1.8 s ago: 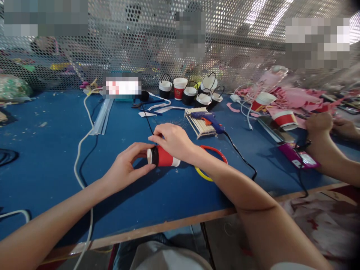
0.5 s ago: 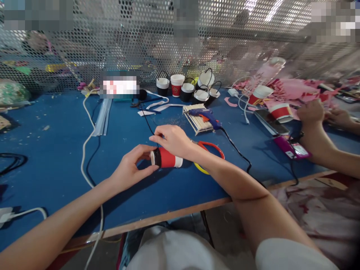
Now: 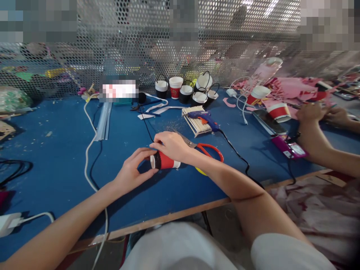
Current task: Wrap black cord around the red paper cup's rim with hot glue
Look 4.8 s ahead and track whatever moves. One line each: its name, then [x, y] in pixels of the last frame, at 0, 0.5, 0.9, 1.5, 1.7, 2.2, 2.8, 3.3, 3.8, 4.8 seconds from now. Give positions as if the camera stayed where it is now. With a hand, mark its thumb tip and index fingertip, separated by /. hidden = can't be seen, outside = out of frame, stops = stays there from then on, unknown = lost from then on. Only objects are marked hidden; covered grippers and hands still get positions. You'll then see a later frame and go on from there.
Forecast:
red paper cup with black cord band: [166, 160] [166, 162] [167, 160] [165, 158] [164, 158] [165, 158] [161, 155] [158, 155] [158, 150] [156, 147]
left hand: [155, 169]/[157, 154] [156, 170]/[158, 154] [155, 168]/[163, 151] [153, 164]/[160, 150] [152, 163]/[159, 150] [156, 164]/[159, 147] [152, 161]/[153, 147] [151, 155]/[151, 148] [149, 153]/[147, 144] [145, 155]/[145, 141]
right hand: [151, 144]/[158, 148] [152, 146]/[158, 151] [153, 142]/[159, 146] [150, 137]/[157, 142] [150, 137]/[158, 141] [148, 137]/[155, 141] [171, 162]/[177, 158] [160, 162]/[157, 153] [181, 147]/[184, 161] [177, 146]/[172, 147]

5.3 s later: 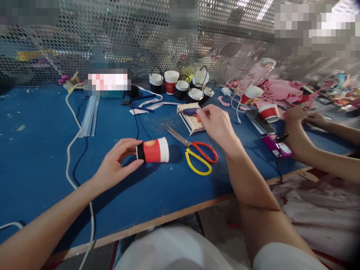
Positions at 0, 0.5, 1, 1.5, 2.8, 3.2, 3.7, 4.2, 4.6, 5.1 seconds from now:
blue hot glue gun: [194, 113] [187, 120] [177, 130] [176, 142] [172, 149] [172, 149] [173, 150] [174, 146] stops

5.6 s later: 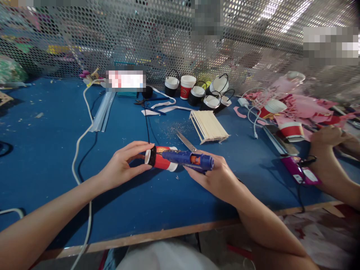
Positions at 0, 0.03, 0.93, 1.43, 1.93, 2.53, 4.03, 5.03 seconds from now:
red paper cup with black cord band: [161, 159] [161, 159] [161, 158] [163, 161] [163, 160] [162, 158] [166, 165] [166, 166]
black cord: [147, 127] [147, 127] [147, 127] [147, 127] [147, 127] [147, 127] [163, 135] [158, 133]
blue hot glue gun: [190, 160] [190, 160] [190, 162] [189, 156] [194, 138] [214, 118] [217, 127] [217, 127]
left hand: [150, 167]/[156, 147] [150, 167]/[156, 147] [151, 166]/[155, 147] [150, 170]/[157, 150] [150, 169]/[157, 151] [149, 167]/[155, 148] [153, 173]/[159, 153] [152, 175]/[160, 158]
right hand: [188, 166]/[190, 167] [188, 167]/[190, 167] [188, 169]/[192, 170] [187, 163]/[189, 163] [187, 150]/[191, 150] [213, 123]/[221, 126] [155, 129]/[165, 135] [153, 137]/[161, 145]

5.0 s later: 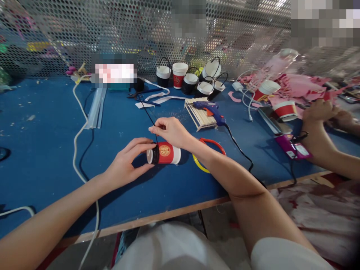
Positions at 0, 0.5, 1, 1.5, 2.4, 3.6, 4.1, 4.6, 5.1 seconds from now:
black cord: [153, 122] [149, 123] [149, 124] [152, 122] [154, 122] [152, 123] [147, 124] [142, 121] [142, 121]
left hand: [151, 163]/[157, 147] [154, 161]/[153, 144] [152, 164]/[153, 146] [152, 162]/[152, 142] [150, 162]/[154, 142] [151, 164]/[155, 144] [150, 163]/[160, 145] [149, 164]/[156, 145] [146, 158]/[151, 141]
right hand: [148, 128]/[157, 135] [148, 132]/[157, 138] [147, 133]/[156, 139] [148, 129]/[157, 136] [150, 128]/[160, 135] [149, 129]/[160, 136] [146, 135]/[156, 140] [157, 120]/[162, 129] [214, 110]/[214, 107]

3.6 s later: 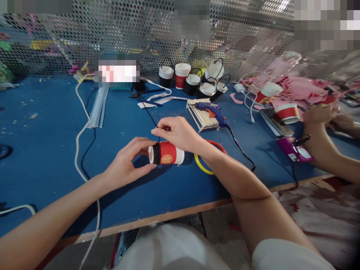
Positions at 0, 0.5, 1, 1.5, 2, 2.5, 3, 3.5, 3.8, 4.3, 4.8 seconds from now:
red paper cup with black cord band: [166, 154] [167, 155] [166, 156] [162, 149] [160, 149] [159, 146] stops
black cord: [155, 123] [150, 125] [145, 121] stops
blue hot glue gun: [213, 111] [213, 111] [213, 111] [211, 108] [212, 103] [190, 131] [186, 142] [187, 144] [186, 144] [185, 150] [185, 151]
left hand: [154, 164]/[158, 144] [152, 164]/[163, 146] [151, 165]/[159, 146] [148, 159]/[153, 141] [150, 157]/[153, 142] [149, 157]/[151, 139] stops
right hand: [152, 130]/[163, 136] [149, 135]/[159, 141] [160, 120]/[165, 129] [217, 112]/[217, 108] [209, 118]/[214, 110] [185, 144]/[186, 144] [183, 151]/[185, 149] [183, 153]/[188, 152] [183, 153]/[189, 152] [183, 156]/[184, 154] [184, 156]/[186, 155]

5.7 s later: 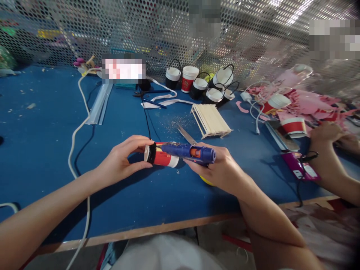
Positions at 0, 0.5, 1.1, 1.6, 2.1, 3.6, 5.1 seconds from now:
red paper cup with black cord band: [161, 155] [161, 153] [160, 151] [160, 151] [160, 149] [159, 148] [163, 158]
black cord: [147, 122] [147, 122] [147, 122] [147, 122] [147, 122] [147, 122] [163, 127]
blue hot glue gun: [191, 153] [190, 154] [188, 160] [188, 159] [191, 155] [220, 109] [221, 122]
left hand: [151, 165]/[155, 145] [150, 164]/[154, 144] [151, 160]/[151, 142] [151, 160]/[151, 141] [150, 162]/[153, 142] [148, 160]/[150, 140] [153, 167]/[152, 147]
right hand: [188, 160]/[194, 160] [188, 161]/[192, 160] [188, 167]/[191, 166] [188, 168]/[190, 165] [188, 164]/[192, 163] [220, 114]/[224, 122] [159, 119]/[163, 129]

